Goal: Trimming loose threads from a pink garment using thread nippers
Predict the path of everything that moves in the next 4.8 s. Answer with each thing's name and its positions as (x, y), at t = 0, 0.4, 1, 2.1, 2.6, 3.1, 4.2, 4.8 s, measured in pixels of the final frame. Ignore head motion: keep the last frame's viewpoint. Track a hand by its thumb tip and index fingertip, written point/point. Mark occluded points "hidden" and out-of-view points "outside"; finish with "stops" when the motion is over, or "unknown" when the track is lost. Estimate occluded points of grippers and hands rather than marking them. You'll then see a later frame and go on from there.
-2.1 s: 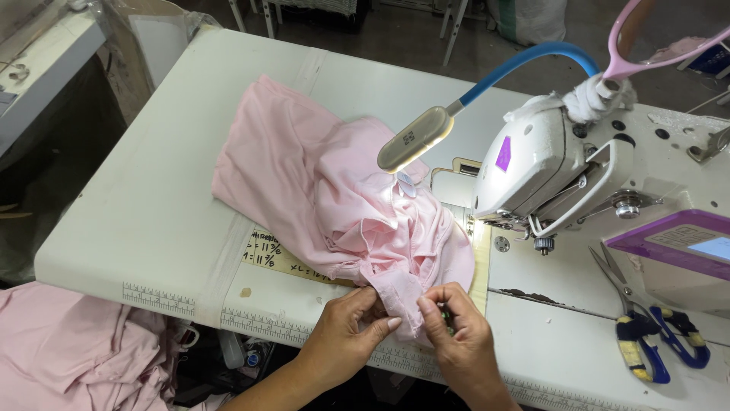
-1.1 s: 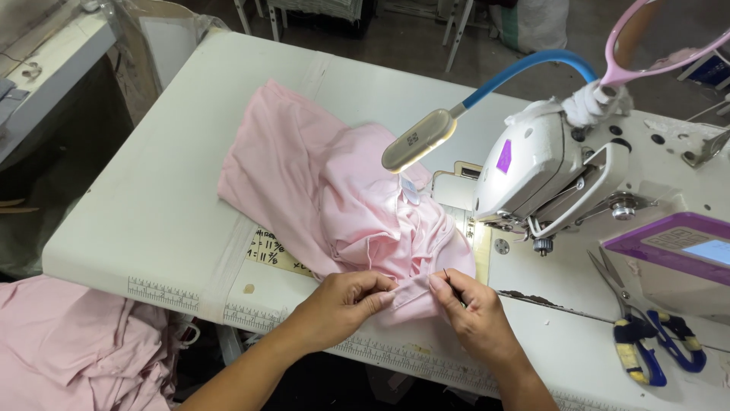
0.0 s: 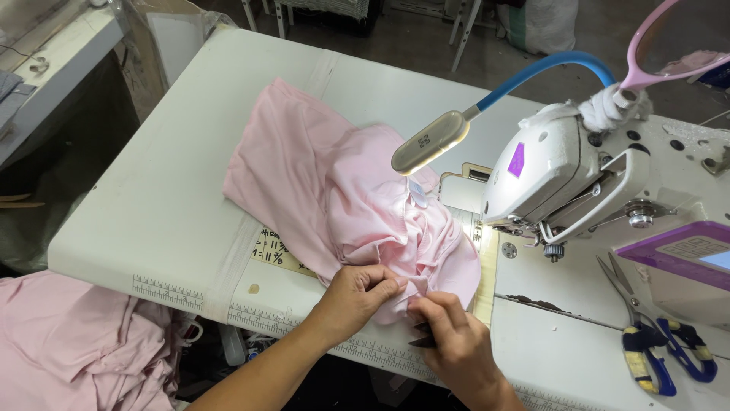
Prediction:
green-handled thread nippers: (425, 336) (428, 325) (417, 334) (432, 339) (465, 297) (404, 330) (478, 297) (432, 315)
left hand: (404, 281)/(400, 300) (408, 282)/(407, 300) (407, 281)/(394, 302) (404, 278)/(398, 298) (398, 280)/(383, 298) (401, 278)/(409, 281) (392, 285)/(408, 277) (396, 284)/(407, 275)
right hand: (418, 322)/(416, 301) (429, 314)/(421, 286) (408, 332)/(417, 300) (409, 324)/(404, 319) (449, 299)/(448, 292) (408, 325)/(400, 296) (448, 290)/(445, 294) (402, 302)/(398, 293)

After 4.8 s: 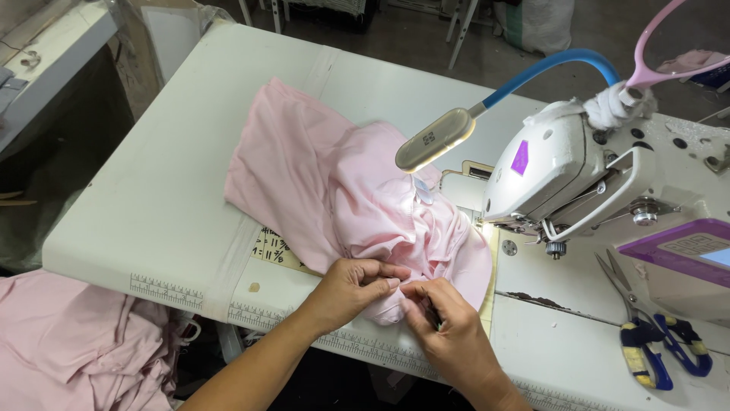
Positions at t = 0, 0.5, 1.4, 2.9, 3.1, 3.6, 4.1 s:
green-handled thread nippers: (435, 316) (442, 316) (468, 322) (494, 363) (488, 357) (451, 351) (446, 338)
left hand: (398, 284)/(408, 275) (399, 283)/(410, 274) (412, 323)/(416, 299) (411, 323)/(410, 309) (409, 317)/(409, 304) (406, 335)/(406, 306) (389, 269)/(397, 259)
right hand: (405, 303)/(401, 293) (412, 304)/(406, 292) (435, 321)/(432, 308) (429, 370)/(410, 344) (427, 370)/(409, 342) (419, 337)/(417, 324) (414, 332)/(410, 290)

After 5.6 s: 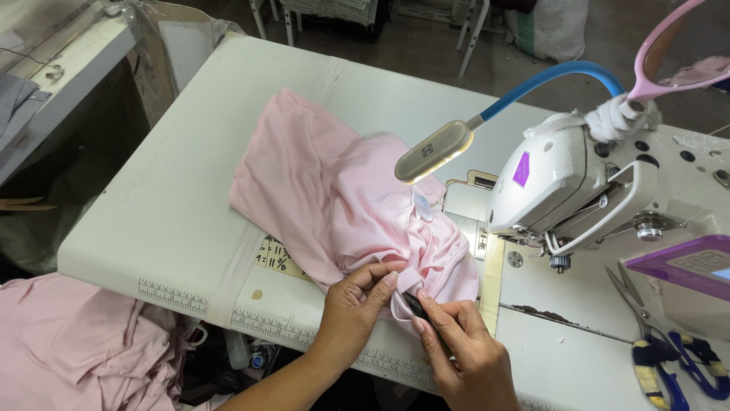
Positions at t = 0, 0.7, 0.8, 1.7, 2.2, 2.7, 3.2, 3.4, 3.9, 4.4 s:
green-handled thread nippers: (424, 316) (427, 322) (427, 321) (423, 324) (421, 327) (432, 331) (450, 305) (454, 307) (444, 324) (479, 303)
left hand: (394, 277)/(405, 264) (406, 291)/(403, 266) (406, 291)/(405, 268) (403, 293)/(400, 293) (401, 297)/(397, 298) (400, 285)/(402, 279) (421, 308)/(416, 293) (424, 317)/(417, 293) (425, 317)/(423, 301) (417, 298)/(416, 307)
right hand: (422, 324)/(422, 293) (413, 319)/(418, 304) (413, 319)/(417, 305) (413, 322)/(417, 309) (411, 321)/(415, 310) (417, 334)/(429, 310) (424, 311)/(420, 291) (432, 317)/(422, 303) (440, 323)/(432, 311) (450, 298)/(440, 281)

